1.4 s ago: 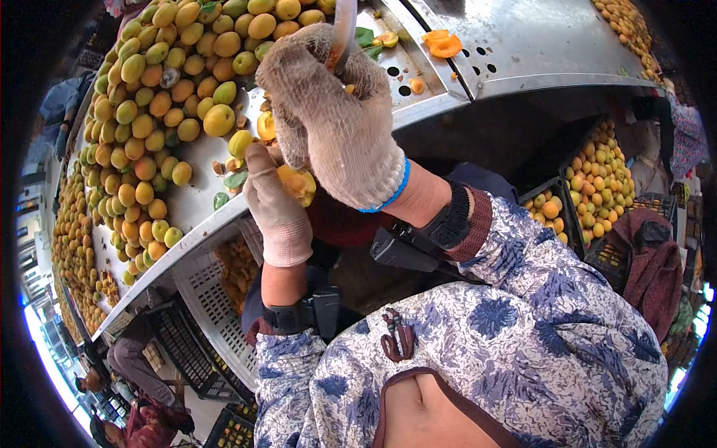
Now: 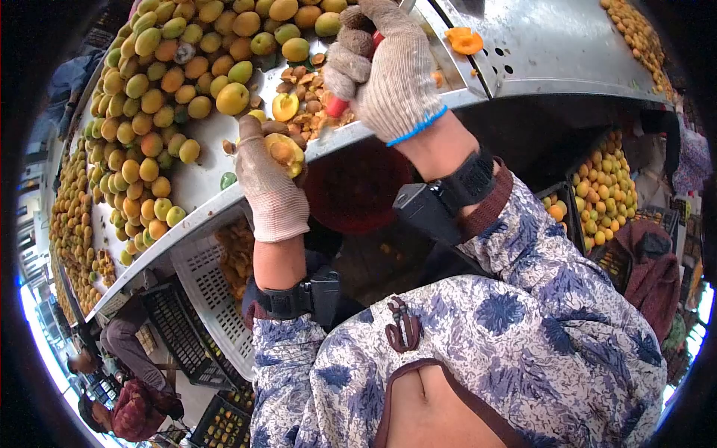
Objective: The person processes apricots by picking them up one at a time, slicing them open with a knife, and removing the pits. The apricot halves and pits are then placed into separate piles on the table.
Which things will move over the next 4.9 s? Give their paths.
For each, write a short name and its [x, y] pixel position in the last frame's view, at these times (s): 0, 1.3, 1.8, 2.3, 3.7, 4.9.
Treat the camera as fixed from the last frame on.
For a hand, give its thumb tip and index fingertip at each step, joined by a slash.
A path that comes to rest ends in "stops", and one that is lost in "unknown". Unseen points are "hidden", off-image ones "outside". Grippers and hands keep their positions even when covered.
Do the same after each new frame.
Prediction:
red-handled pitting knife: [364, 62] [335, 32] [343, 36] [315, 38] [268, 112] [267, 142]
yellow apricot half: [285, 106] [286, 101] [241, 94] hidden hidden hidden
yellow-green apricot: [257, 116] [257, 116] [257, 116] [257, 116] [253, 137] [216, 146]
left hand: [246, 117]/[275, 124] [289, 107]/[259, 112] [252, 109]/[226, 120] [193, 185]/[182, 161] [223, 125]/[265, 124] [172, 150]/[231, 128]
right hand: [360, 6]/[346, 34] [329, 57]/[341, 44] [338, 62]/[349, 44] [320, 56]/[307, 36] [273, 134]/[263, 85] [258, 161]/[269, 113]

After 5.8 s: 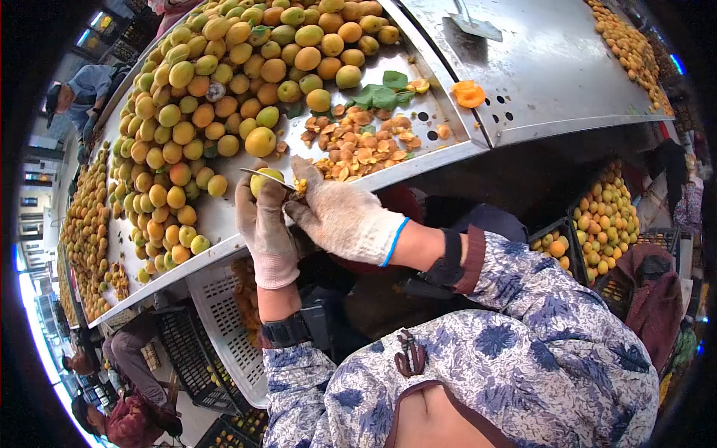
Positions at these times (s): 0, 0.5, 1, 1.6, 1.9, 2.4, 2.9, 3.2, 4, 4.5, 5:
red-handled pitting knife: [294, 188] [298, 184] [303, 182] [318, 187] [313, 189] [357, 197] [376, 137] [424, 97] [385, 136] [382, 142] [356, 175]
yellow-green apricot: [267, 183] [277, 180] [283, 178] [310, 187] [310, 192] [295, 190] [310, 203] [341, 210] [354, 219] [352, 222] [345, 228]
left hand: [271, 179]/[266, 165] [271, 178]/[280, 160] [285, 173]/[288, 167] [330, 186]/[309, 172] [328, 190]/[310, 173] [280, 186]/[291, 150] [277, 172]/[315, 177] [321, 175]/[345, 183] [344, 182]/[345, 188] [326, 175]/[359, 198] [328, 175]/[360, 207]
right hand: [292, 206]/[303, 168] [300, 203]/[306, 157] [311, 203]/[312, 156] [322, 198]/[327, 185] [322, 200]/[321, 189] [322, 195]/[331, 195] [349, 101]/[345, 117] [389, 84]/[368, 97] [348, 120]/[341, 118] [384, 80]/[375, 108] [378, 80]/[371, 106]

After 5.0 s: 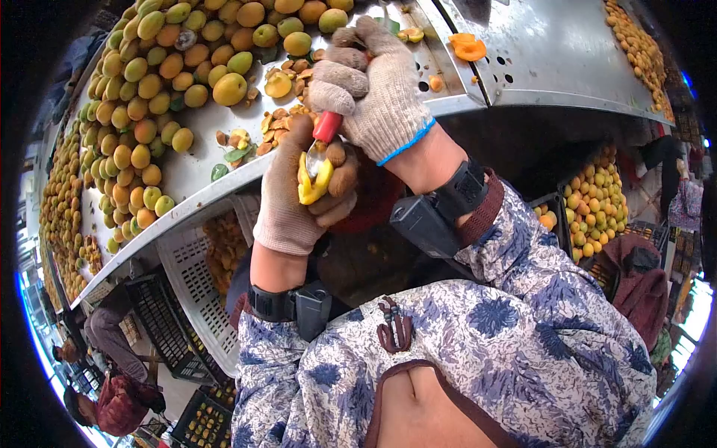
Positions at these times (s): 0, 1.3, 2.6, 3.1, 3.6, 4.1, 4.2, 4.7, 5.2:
red-handled pitting knife: [332, 118] [261, 191] [350, 32] [350, 45] [311, 34] [323, 55] [321, 53] [275, 100] [261, 140]
yellow-green apricot: [314, 179] [253, 148] hidden hidden hidden hidden hidden hidden hidden
yellow apricot half: [278, 85] [278, 85] [281, 82] [191, 135] hidden hidden hidden hidden hidden
large yellow apricot: [230, 90] [230, 90] [230, 90] [230, 90] [230, 90] [238, 87] [229, 88] [252, 124] [236, 151]
left hand: [298, 117]/[334, 154] [229, 126]/[267, 123] [284, 92]/[261, 75] [189, 142]/[177, 138] [168, 132]/[168, 136] [233, 72]/[241, 88] [211, 83]/[237, 85] [216, 117]/[262, 98] [206, 145]/[235, 128]
right hand: [367, 12]/[356, 38] [273, 176]/[265, 159] [338, 57]/[352, 48] [340, 68]/[353, 48] [316, 59]/[309, 38] [316, 74]/[325, 63] [310, 70]/[310, 70] [276, 118]/[270, 78] [266, 163]/[264, 106]

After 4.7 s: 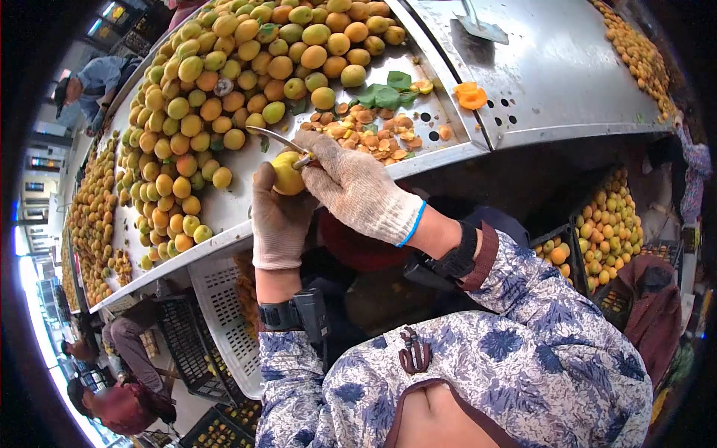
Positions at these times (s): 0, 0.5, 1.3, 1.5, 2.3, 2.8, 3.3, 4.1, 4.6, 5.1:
red-handled pitting knife: [307, 157] [296, 188] [306, 182] [310, 168] [320, 254] hidden hidden hidden hidden hidden
large yellow apricot: [288, 172] [276, 195] [284, 187] [295, 186] [269, 240] [286, 279] [304, 317] [318, 280] [342, 292] [348, 300]
left hand: [258, 166]/[295, 151] [252, 189]/[273, 176] [259, 174]/[295, 166] [266, 174]/[292, 162] [217, 262]/[273, 201] [229, 300]/[296, 232] [311, 350]/[336, 284] [294, 325]/[333, 242] [357, 345]/[328, 256] [355, 357]/[358, 259]
right hand: [309, 172]/[303, 138] [300, 206]/[298, 160] [304, 203]/[305, 175] [310, 184]/[320, 179] [328, 282]/[347, 259] [360, 340]/[363, 314] [363, 353]/[375, 308] [383, 345]/[393, 301] [382, 326]/[389, 288] [387, 334]/[403, 289]

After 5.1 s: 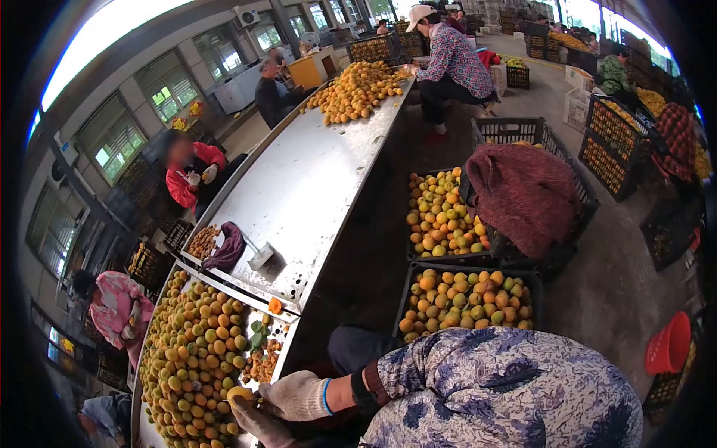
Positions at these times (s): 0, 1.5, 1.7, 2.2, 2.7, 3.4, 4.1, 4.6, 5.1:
red-handled pitting knife: hidden hidden hidden [266, 386] [265, 381] [283, 386] [286, 406] [277, 408] [224, 382]
large yellow apricot: [241, 398] [271, 409] [269, 410] [268, 414] [269, 410] [257, 414] hidden hidden hidden
orange apricot half: hidden hidden hidden hidden hidden [262, 394] [259, 405] [244, 402] [253, 413]
brown apricot pit: hidden hidden hidden hidden hidden [260, 392] [256, 402] [254, 408] [252, 413]
left hand: [232, 399]/[242, 389] [275, 409]/[264, 401] [279, 409]/[260, 401] [282, 409]/[261, 402] [288, 405]/[257, 388] [252, 419]/[243, 400] [247, 445]/[254, 434] [228, 406]/[237, 391] [237, 415]/[244, 404]
right hand: [272, 406]/[267, 391] [292, 413]/[283, 409] [290, 417]/[280, 413] [274, 404]/[272, 389] [270, 405]/[269, 403] [257, 383]/[252, 386] [250, 395]/[250, 401] [241, 404]/[237, 395] [204, 370]/[201, 369]

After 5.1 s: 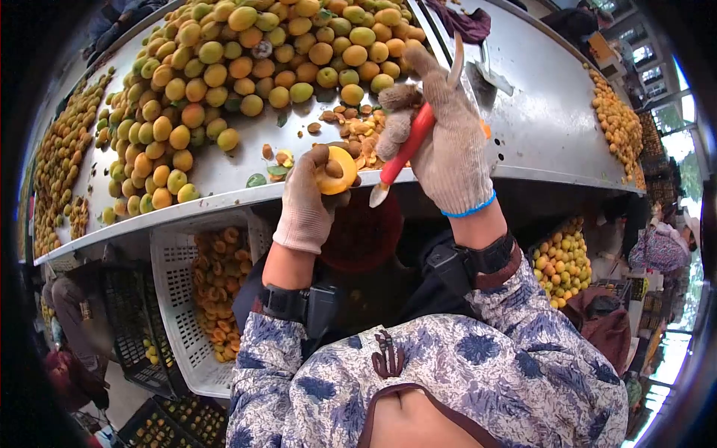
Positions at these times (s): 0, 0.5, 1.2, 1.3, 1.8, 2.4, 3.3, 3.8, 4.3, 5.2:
red-handled pitting knife: [422, 123] [433, 95] [423, 122] [427, 121] [417, 117] [393, 142] [327, 157] [348, 119] [377, 94] [396, 98]
orange apricot half: [335, 170] [354, 183] [356, 190] [355, 190] [360, 192] [364, 187] [309, 176] [306, 177] hidden hidden
brown apricot pit: [334, 169] [356, 181] [356, 190] [356, 188] [358, 191] [360, 186] [349, 134] [344, 109] [363, 109] hidden
small golden apricot: [251, 105] [251, 105] [251, 105] [251, 105] [251, 105] [251, 105] [251, 105] [251, 105] [251, 105] [251, 122]
left hand: [314, 146]/[340, 147] [334, 142]/[349, 148] [336, 139]/[362, 165] [333, 138]/[360, 164] [353, 158]/[354, 157] [349, 145]/[361, 156] [276, 130]/[326, 138] [280, 130]/[311, 153] [191, 236]/[173, 229] [295, 113]/[281, 97]
right hand: [444, 79]/[411, 62] [406, 74]/[402, 61] [430, 73]/[412, 76] [428, 73]/[409, 69] [393, 88]/[389, 84] [419, 74]/[407, 77] [321, 180]/[308, 153] [345, 140]/[348, 129] [373, 116]/[370, 91] [393, 105]/[388, 104]

